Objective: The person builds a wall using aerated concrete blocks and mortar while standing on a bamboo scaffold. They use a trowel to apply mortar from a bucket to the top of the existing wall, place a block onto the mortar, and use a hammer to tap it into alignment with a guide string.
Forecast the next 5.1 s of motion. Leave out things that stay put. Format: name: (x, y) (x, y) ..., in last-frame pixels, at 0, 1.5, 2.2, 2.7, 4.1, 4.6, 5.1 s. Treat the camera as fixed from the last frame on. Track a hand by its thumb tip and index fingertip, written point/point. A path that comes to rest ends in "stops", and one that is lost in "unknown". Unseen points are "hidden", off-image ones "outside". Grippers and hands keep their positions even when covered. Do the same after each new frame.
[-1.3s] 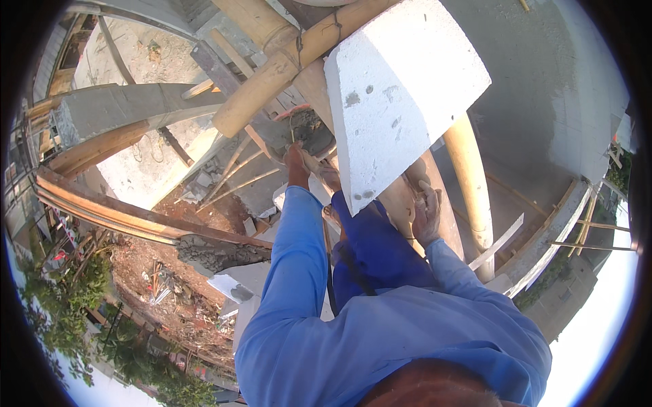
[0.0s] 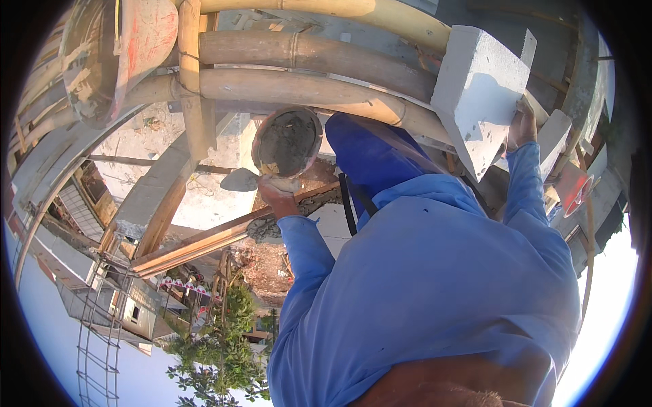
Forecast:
mortar bucket with yellow wire handle: (286, 143) (250, 62) (270, 31) (295, 17) (220, 69) (232, 85) (216, 88)
steel masonry trowel: (242, 180) (149, 129) (108, 152) (125, 129) (200, 106) (264, 113) (224, 92)
left hand: (267, 173)/(268, 172) outside (135, 207)/(118, 193) (143, 187)/(129, 174) (187, 154)/(166, 161) (277, 149)/(269, 159) (222, 158)/(207, 152)
right hand: (520, 102)/(513, 91) (340, 41)/(317, 54) outside outside outside outside/(300, 1) (253, 0)/(270, 2)

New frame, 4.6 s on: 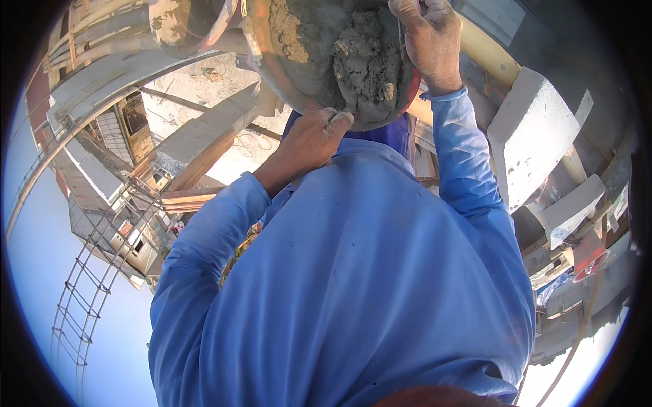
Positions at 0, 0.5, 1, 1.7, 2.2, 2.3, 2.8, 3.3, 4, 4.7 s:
mortar bucket with yellow wire handle: (331, 56) (314, 53) (320, 53) (325, 61) (333, 63) (331, 60) (339, 56) (330, 58) (334, 62) (415, 4)
steel masonry trowel: (348, 90) (316, 60) (322, 88) (337, 82) (354, 86) (334, 98) (357, 79) (325, 65) (345, 86) (267, 108)
left hand: (353, 123)/(340, 130) (298, 116)/(284, 107) (284, 117)/(270, 124) (320, 121)/(308, 112) (326, 119)/(313, 128) (299, 126)/(287, 131) (353, 106)/(341, 111) (322, 129)/(310, 130) (340, 112)/(323, 120) (278, 163)/(283, 151)
right hand: outside/(409, 6) outside (365, 14)/(387, 10) (380, 17)/(394, 22) (385, 10)/(401, 14) (384, 6)/(398, 9) (397, 6)/(410, 9) (390, 12)/(404, 16) (394, 11)/(409, 17) outside

